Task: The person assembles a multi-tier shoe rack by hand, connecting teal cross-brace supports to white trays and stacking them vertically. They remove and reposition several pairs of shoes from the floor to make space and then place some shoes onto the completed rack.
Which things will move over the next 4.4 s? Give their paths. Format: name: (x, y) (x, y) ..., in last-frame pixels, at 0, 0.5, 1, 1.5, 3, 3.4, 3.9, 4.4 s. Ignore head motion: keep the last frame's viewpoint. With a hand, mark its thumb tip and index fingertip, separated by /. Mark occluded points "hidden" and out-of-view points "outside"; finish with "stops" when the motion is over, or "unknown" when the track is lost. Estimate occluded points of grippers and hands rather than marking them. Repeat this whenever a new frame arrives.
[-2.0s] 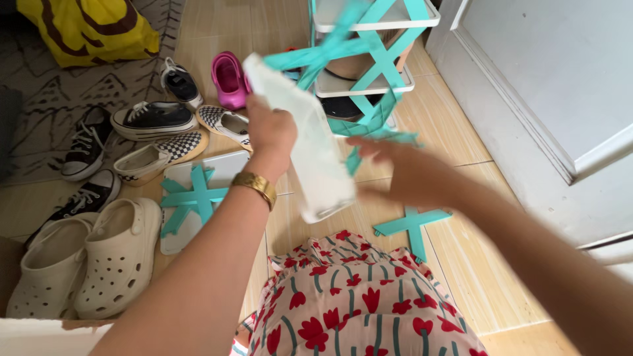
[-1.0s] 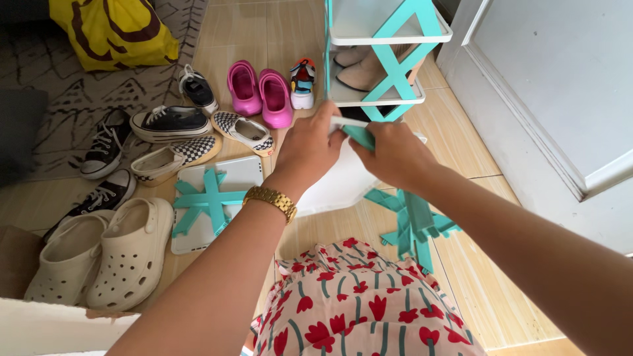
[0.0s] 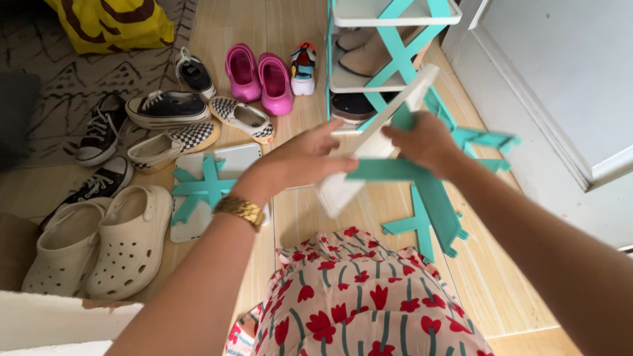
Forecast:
white plastic tray: (376, 141) (355, 131) (356, 128) (359, 136) (382, 146) (388, 141) (369, 183) (352, 169)
teal cross brace: (420, 173) (404, 181) (400, 188) (439, 139) (453, 152) (458, 150) (461, 151) (464, 179)
teal cross brace: (457, 136) (425, 106) (424, 122) (396, 63) (434, 90) (447, 88) (426, 122) (446, 208)
left hand: (352, 167)/(344, 124) (347, 137)/(345, 121) (353, 150)/(349, 121) (363, 150)/(340, 53) (390, 147)/(373, 145) (394, 140)/(379, 141) (392, 121)/(381, 147) (351, 126)/(354, 116)
right hand: (386, 129)/(397, 137) (359, 150)/(378, 136) (361, 158)/(381, 146) (382, 142)/(387, 119) (401, 140)/(405, 129) (404, 139)/(407, 118) (390, 181)/(400, 162) (390, 155)/(399, 149)

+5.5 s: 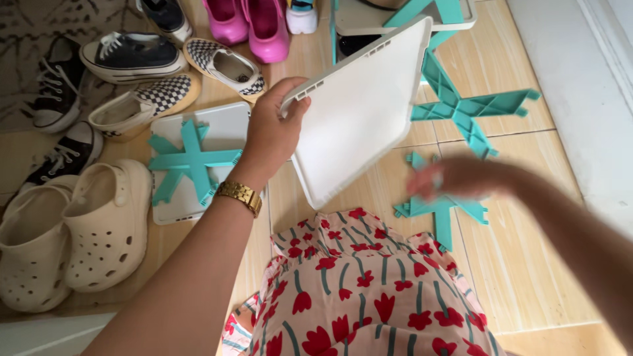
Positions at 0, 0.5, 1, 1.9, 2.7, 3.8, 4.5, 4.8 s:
white plastic tray: (354, 114) (377, 77) (331, 129) (367, 147) (411, 96) (382, 186) (347, 147) (358, 134)
teal cross brace: (457, 109) (497, 90) (440, 114) (474, 136) (519, 86) (498, 121) (432, 152) (433, 171)
left hand: (311, 100)/(312, 88) (303, 116)/(305, 87) (335, 55)/(326, 24) (355, 82)/(360, 55) (384, 113)/(366, 39) (402, 122)/(381, 70) (360, 106)/(347, 67) (354, 109)/(348, 59)
right hand: (432, 196)/(423, 185) (459, 62)/(473, 65) (380, 72)/(383, 47) (410, 110)/(404, 87) (453, 71)/(473, 36) (436, 116)/(461, 107) (379, 132)/(401, 111) (378, 144)/(403, 132)

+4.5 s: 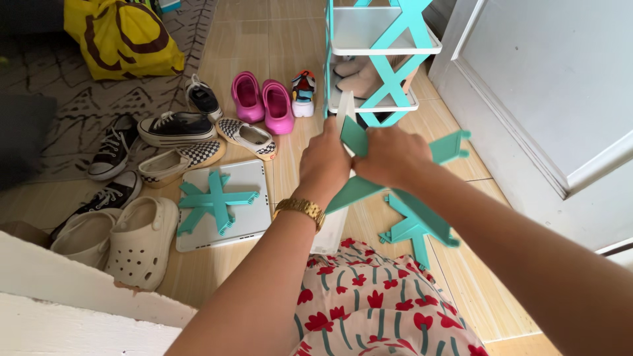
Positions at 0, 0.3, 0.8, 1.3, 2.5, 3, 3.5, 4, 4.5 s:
white plastic tray: (336, 178) (344, 167) (338, 163) (355, 157) (331, 127) (354, 126) (373, 122) (356, 147) (345, 170)
teal cross brace: (396, 176) (396, 188) (408, 173) (418, 188) (416, 171) (447, 198) (428, 245) (428, 244) (425, 252)
left hand: (343, 148)/(334, 124) (340, 150)/(334, 119) (359, 141)/(344, 109) (329, 151)/(333, 142) (307, 134)/(294, 126) (327, 154)/(322, 150) (350, 170)/(363, 156) (336, 212)/(344, 187) (310, 224)/(309, 225)
right hand: (357, 163)/(372, 151) (356, 170)/(374, 163) (370, 147)/(387, 141) (366, 146)/(394, 114) (381, 171)/(381, 151) (453, 174)/(456, 161) (428, 232)/(453, 219) (424, 242)/(447, 215) (424, 260)/(434, 245)

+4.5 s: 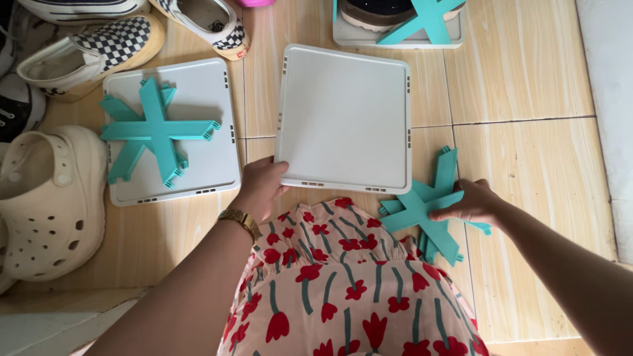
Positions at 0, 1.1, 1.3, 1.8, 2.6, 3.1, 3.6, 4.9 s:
white plastic tray: (344, 119) (342, 123) (327, 110) (161, 108) (162, 137) stops
teal cross brace: (427, 208) (394, 210) (388, 211) (377, 213) (394, 209) (393, 208) (389, 210) (133, 135)
teal cross brace: (435, 205) (401, 211) (396, 212) (389, 214) (407, 210) (398, 206) (389, 206) (244, 139)
teal cross brace: (430, 218) (401, 219) (396, 218) (385, 219) (399, 217) (394, 218) (390, 219) (131, 140)
left hand: (286, 165)/(288, 159) (283, 171)/(281, 161) (263, 156)/(263, 147) (95, 181)/(101, 175) (209, 175)/(195, 164) (388, 208)/(365, 194) (384, 227)/(356, 181) (107, 160)/(82, 168)
right hand: (431, 221)/(450, 194) (396, 204)/(412, 204) (382, 204)/(413, 195) (377, 199)/(405, 215) (395, 198)/(425, 188) (409, 212)/(452, 187) (402, 208)/(445, 178) (311, 161)/(320, 150)

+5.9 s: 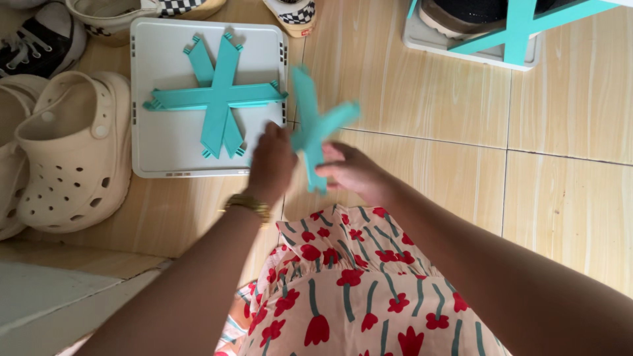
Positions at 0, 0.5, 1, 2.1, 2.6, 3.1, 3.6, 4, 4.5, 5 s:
teal cross brace: (315, 129) (227, 89) (307, 113) hidden hidden hidden hidden hidden hidden hidden
white and teal shoe rack: (485, 28) (485, 28) (485, 28) outside outside outside outside outside outside outside
left hand: (290, 154)/(285, 132) (277, 70)/(195, 9) unknown
right hand: (317, 168)/(319, 146) (411, 162)/(401, 163) unknown

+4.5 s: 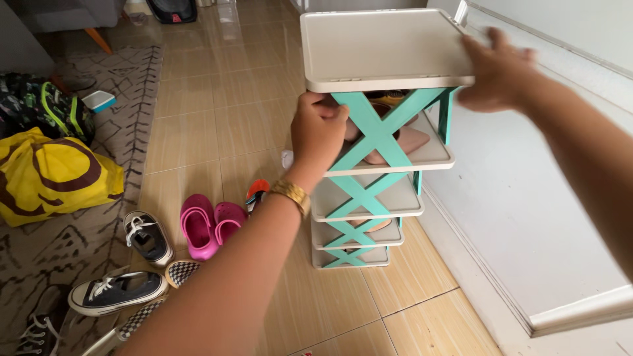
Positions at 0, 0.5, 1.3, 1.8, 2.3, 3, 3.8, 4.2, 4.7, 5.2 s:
white and teal shoe rack: (374, 153) (375, 153) (374, 153) (376, 159) (330, 153) (331, 152) (322, 153) (322, 159) stops
left hand: (345, 108)/(329, 98) (355, 110)/(352, 104) (353, 107)/(338, 92) (363, 139)/(381, 106) (266, 116)/(274, 68) (400, 99)/(392, 106) (343, 112)/(344, 108) (303, 126)/(297, 122) (371, 128)/(357, 122) (368, 131)/(356, 129)
right hand: (460, 96)/(455, 36) (380, 105)/(363, 82) (411, 85)/(395, 46) (487, 74)/(462, 53) (367, 94)/(352, 63) (395, 91)/(359, 62) (384, 95)/(389, 53) (362, 99)/(366, 74) (369, 103)/(373, 77) (365, 105)/(374, 83)

